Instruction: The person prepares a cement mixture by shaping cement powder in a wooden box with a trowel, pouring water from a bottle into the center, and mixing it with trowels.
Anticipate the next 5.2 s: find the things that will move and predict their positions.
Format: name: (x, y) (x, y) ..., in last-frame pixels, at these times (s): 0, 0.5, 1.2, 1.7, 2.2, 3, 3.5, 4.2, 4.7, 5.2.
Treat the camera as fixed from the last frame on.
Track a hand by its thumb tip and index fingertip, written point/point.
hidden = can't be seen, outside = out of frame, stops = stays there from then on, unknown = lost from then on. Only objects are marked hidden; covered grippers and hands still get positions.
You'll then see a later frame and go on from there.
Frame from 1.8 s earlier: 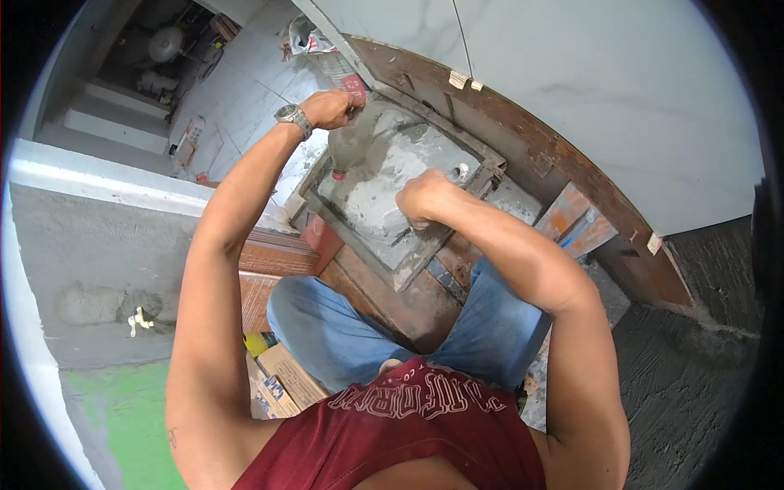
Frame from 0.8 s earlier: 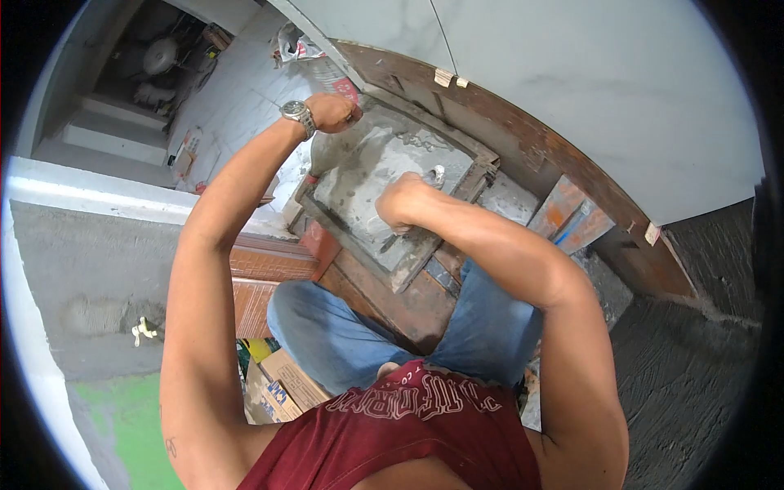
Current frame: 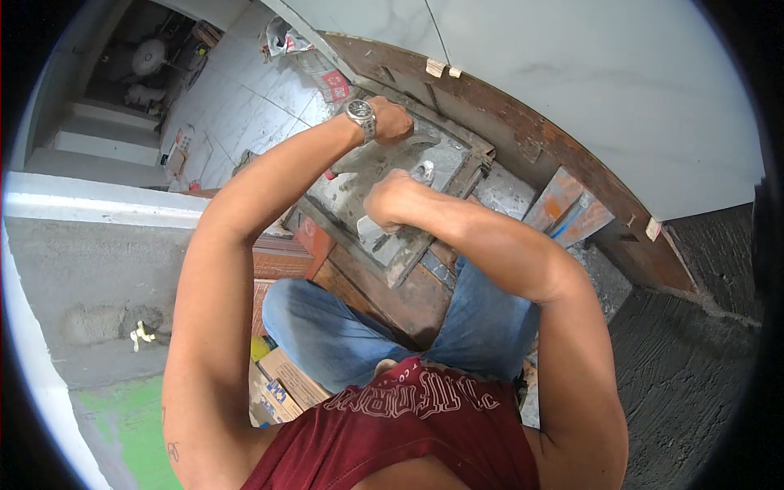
cut plastic bottle with red cap: (356, 159) (385, 167) (216, 202) (178, 386) (229, 362) (210, 374) (161, 355) (306, 222) (360, 203) (365, 207)
metal trowel with dark handle: (380, 235) (376, 236) (364, 226) (373, 189) (373, 161) (375, 139) (352, 127) (362, 114) (364, 111) (362, 120)
left hand: (395, 132)/(394, 128) (411, 142)/(410, 139) (223, 249)/(222, 233) (173, 393)/(172, 392) (220, 368)/(222, 369) (207, 380)/(203, 383) (157, 372)/(152, 377) (283, 247)/(283, 241) (339, 211)/(336, 205) (346, 207)/(346, 200)
right hand: (399, 221)/(393, 214) (395, 222)/(390, 216) (396, 211)/(398, 192) (390, 175)/(390, 156) (388, 166)/(405, 146) (395, 144)/(405, 128) (378, 139)/(387, 125) (386, 130)/(395, 118) (386, 128)/(394, 117) (384, 133)/(392, 124)

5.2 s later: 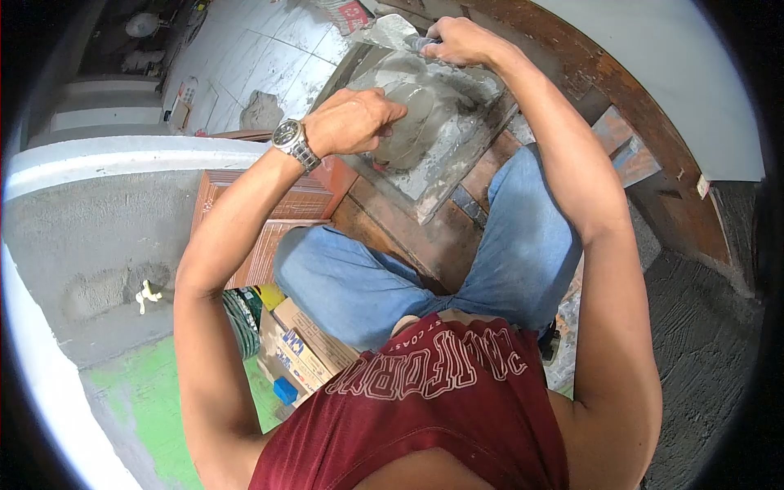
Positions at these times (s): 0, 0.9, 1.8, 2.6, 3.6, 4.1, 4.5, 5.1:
cut plastic bottle with red cap: (405, 127) (374, 158) (358, 184) (358, 179) (420, 127) (429, 135) (420, 111) (418, 42)
metal trowel with dark handle: (398, 36) (394, 52) (387, 64) (389, 63) (411, 37) (413, 40) (410, 27) outside
left hand: (382, 128)/(382, 119) (353, 172)/(362, 163) (338, 200)/(349, 194) (342, 189)/(350, 182) (445, 98)/(446, 93) (452, 102)/(453, 97) (412, 82)/(401, 80) (388, 35)/(389, 39)
right hand: (425, 50)/(432, 42) (420, 61)/(433, 54) (414, 72)/(426, 65) (414, 72)/(426, 65) (434, 52)/(444, 44) (436, 53)/(446, 47) (435, 44)/(444, 34) (409, 16)/outside

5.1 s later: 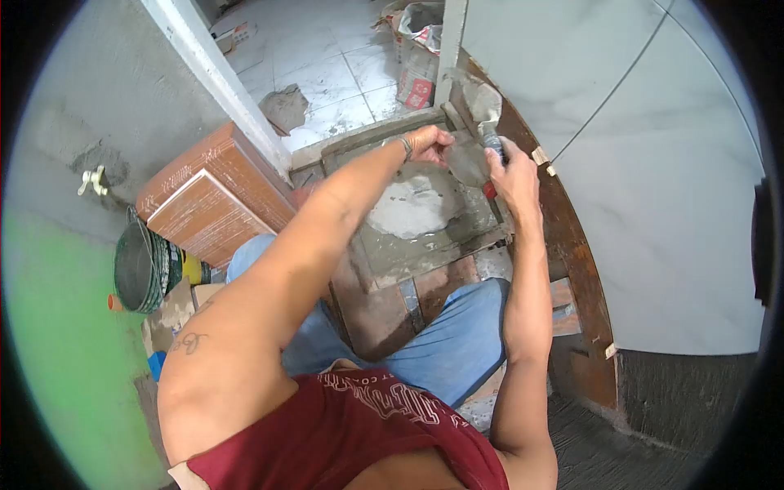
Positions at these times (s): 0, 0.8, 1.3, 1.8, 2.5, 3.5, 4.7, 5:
cut plastic bottle with red cap: (467, 160) (310, 99) (286, 108) (289, 111) (314, 112) (317, 128) (307, 105) (307, 107)
metal trowel with dark handle: (484, 110) (389, 203) (396, 184) (403, 185) (416, 187) (394, 220) (378, 181) (373, 173)
left hand: (451, 140)/(450, 143) (302, 93)/(301, 95) (278, 99)/(282, 107) (279, 104)/(283, 107) (300, 97)/(303, 98) (306, 114)/(312, 113) (307, 107)/(304, 106) (304, 106)/(302, 105)
right hand: (491, 150)/(501, 140) (407, 216)/(424, 211) (409, 197)/(426, 189) (418, 188)/(432, 178) (447, 200)/(452, 202) (418, 224)/(425, 223) (399, 174)/(401, 166) (391, 163)/(396, 156)

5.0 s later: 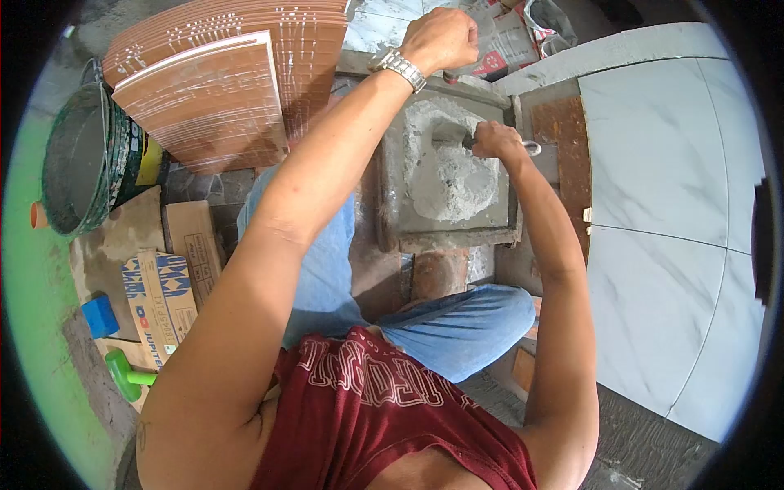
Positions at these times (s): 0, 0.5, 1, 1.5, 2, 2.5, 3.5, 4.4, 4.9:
cut plastic bottle with red cap: (473, 51) (479, 49) (477, 50) (476, 58) (480, 63) (487, 69) (487, 75) (484, 63) (480, 56)
metal trowel with dark handle: (453, 141) (467, 151) (478, 152) (484, 152) (483, 171) (485, 147) (464, 197) (469, 182) (453, 154)
left hand: (472, 49)/(465, 43) (472, 48)/(467, 44) (472, 52)/(467, 46) (468, 51)/(465, 52) (476, 53)/(470, 53) (478, 57)/(475, 58) (479, 61)/(476, 61) (475, 60)/(474, 59) (471, 56)/(469, 59)
right hand: (483, 147)/(484, 138) (491, 152)/(497, 150) (498, 159)/(501, 163) (515, 170)/(516, 165) (512, 194)/(508, 186) (505, 167)/(508, 165) (494, 214)/(494, 210) (495, 188)/(495, 189) (487, 158)/(486, 156)

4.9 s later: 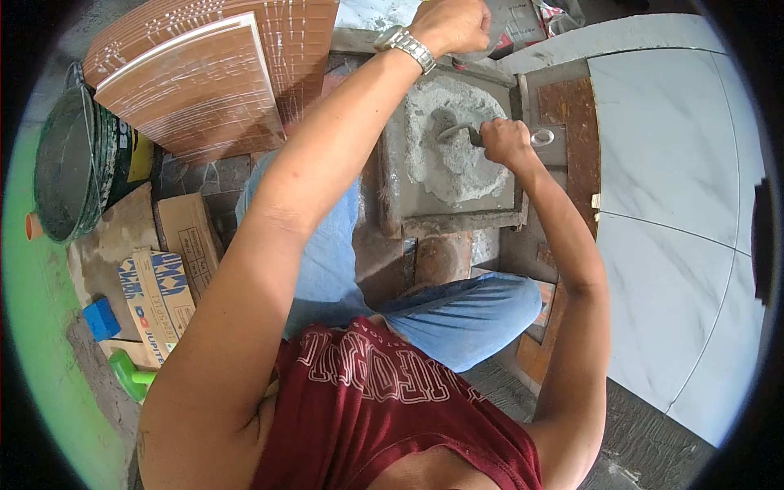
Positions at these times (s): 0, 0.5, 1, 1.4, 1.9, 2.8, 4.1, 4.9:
cut plastic bottle with red cap: (486, 32) (477, 34) (496, 49) (566, 39) hidden (89, 157) outside (522, 155)
metal trowel with dark handle: (457, 135) (472, 121) (541, 130) (516, 162) (545, 123) (533, 143) (554, 133) (562, 147)
left hand: (476, 32)/(475, 36) (474, 35)/(467, 30) (494, 51)/(486, 44) (570, 35)/(551, 13) unknown
right hand: (493, 140)/(492, 137) (500, 140)/(502, 134) (548, 156)/(557, 145) (511, 180)/(524, 173) (520, 160)/(526, 148) (520, 182)/(527, 170) (535, 170)/(536, 160) (541, 175)/(539, 170)

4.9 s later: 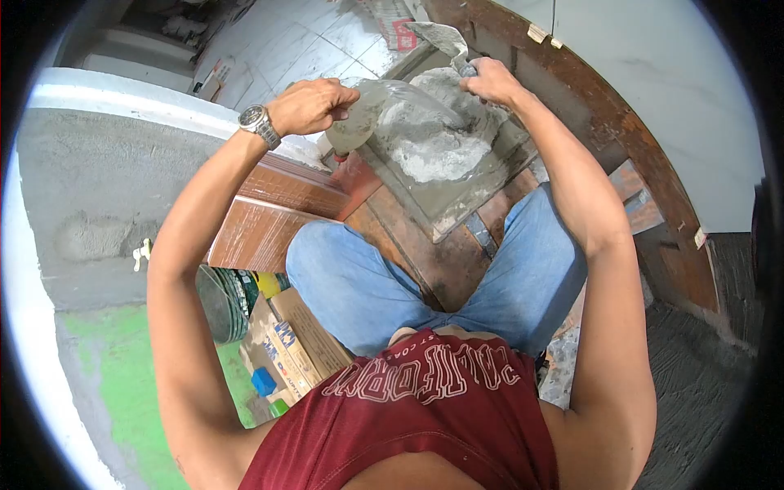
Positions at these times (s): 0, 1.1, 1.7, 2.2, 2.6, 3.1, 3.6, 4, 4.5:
cut plastic bottle with red cap: (355, 120) (334, 134) (334, 126) (343, 104) (346, 106) (157, 217) (221, 303) (222, 289) (219, 291)
metal trowel with dark handle: (447, 45) (432, 34) (450, 46) (448, 26) (452, 13) (452, 72) (447, 63) (472, 71) (461, 66)
left hand: (343, 110)/(337, 105) (347, 110)/(343, 104) (361, 98)/(367, 94) (384, 85)/(380, 81) (378, 88)/(375, 82) (148, 236)/(142, 234) (208, 309)/(205, 309) (229, 296)/(228, 289) (230, 303)/(231, 302)
right hand: (464, 84)/(471, 80) (453, 76)/(462, 64) (472, 82)/(478, 76) (461, 68)/(472, 59) (462, 66)/(470, 58) (477, 102)/(477, 95) (472, 97)/(478, 88) (496, 109)/(509, 100) (488, 103)/(500, 91)

